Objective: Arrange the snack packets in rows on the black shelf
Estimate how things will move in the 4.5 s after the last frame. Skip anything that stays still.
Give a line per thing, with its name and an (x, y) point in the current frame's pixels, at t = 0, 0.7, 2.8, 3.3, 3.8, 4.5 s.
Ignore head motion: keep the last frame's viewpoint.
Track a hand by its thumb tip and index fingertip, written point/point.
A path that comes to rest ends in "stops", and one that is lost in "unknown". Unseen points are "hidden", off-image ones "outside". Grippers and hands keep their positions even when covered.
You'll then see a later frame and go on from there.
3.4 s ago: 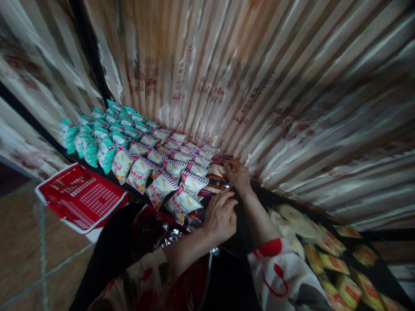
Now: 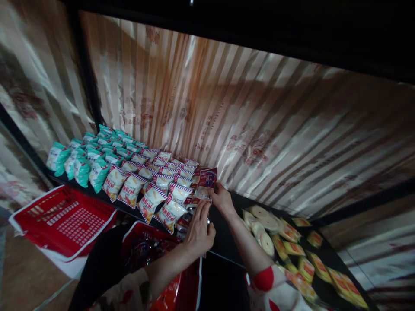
red and silver foil snack packet: hidden hidden hidden (170, 264) (162, 263) (176, 257)
left hand: (209, 225)/(211, 203) (208, 211)/(207, 194) (153, 267)/(159, 255) (162, 251)/(166, 250) (149, 250)/(153, 249) (161, 254)/(162, 238)
right hand: (210, 188)/(209, 186) (207, 174)/(209, 174) (175, 264)/(174, 263) unknown

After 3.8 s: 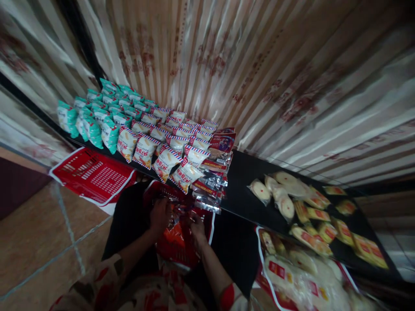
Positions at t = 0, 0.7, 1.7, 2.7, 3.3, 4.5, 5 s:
red and silver foil snack packet: (180, 213) (193, 219) (222, 155) (222, 140) (223, 140) (219, 152) (219, 152)
left hand: (168, 205)/(171, 204) (179, 212)/(179, 198) (220, 198)/(224, 179) (218, 190)/(222, 173) (219, 189)/(225, 172) unknown

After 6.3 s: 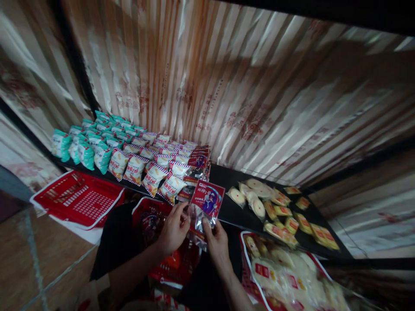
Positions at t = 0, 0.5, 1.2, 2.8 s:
red and silver foil snack packet: (204, 208) (232, 186) (215, 149) (201, 155)
left hand: (186, 219)/(189, 204) (207, 195)/(205, 181) (210, 188)/(203, 176) (206, 180)/(202, 164)
right hand: (204, 219)/(202, 215) (233, 190)/(231, 189) (217, 150)/(217, 152) (195, 153)/(195, 153)

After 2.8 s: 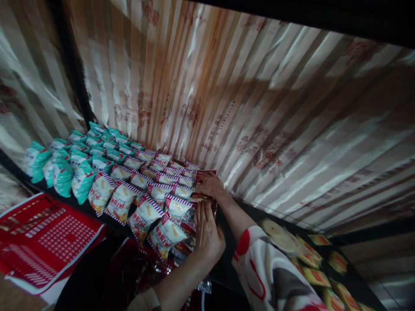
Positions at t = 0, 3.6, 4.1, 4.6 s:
red and silver foil snack packet: (205, 184) (205, 193) stops
red and silver foil snack packet: hidden outside outside (230, 258)
right hand: (198, 184)/(199, 182) outside outside (237, 280)/(232, 268)

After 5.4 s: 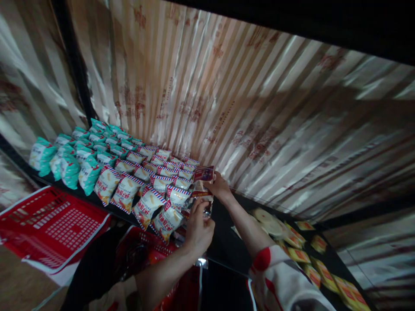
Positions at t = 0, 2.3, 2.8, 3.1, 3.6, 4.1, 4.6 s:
red and silver foil snack packet: hidden hidden (145, 275) (145, 278) (155, 276) (193, 273) (220, 245)

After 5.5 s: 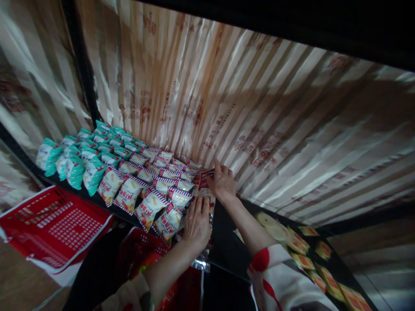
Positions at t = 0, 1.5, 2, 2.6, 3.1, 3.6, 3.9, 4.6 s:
red and silver foil snack packet: hidden (149, 283) (149, 283) (145, 273) (150, 272) (150, 268) (154, 299) (208, 251)
right hand: (209, 175)/(212, 164) (200, 178)/(195, 178) (176, 288)/(167, 285) (146, 266)/(146, 260) (153, 281)/(152, 277) (152, 285)/(155, 272) (157, 310)/(156, 303) (216, 250)/(214, 242)

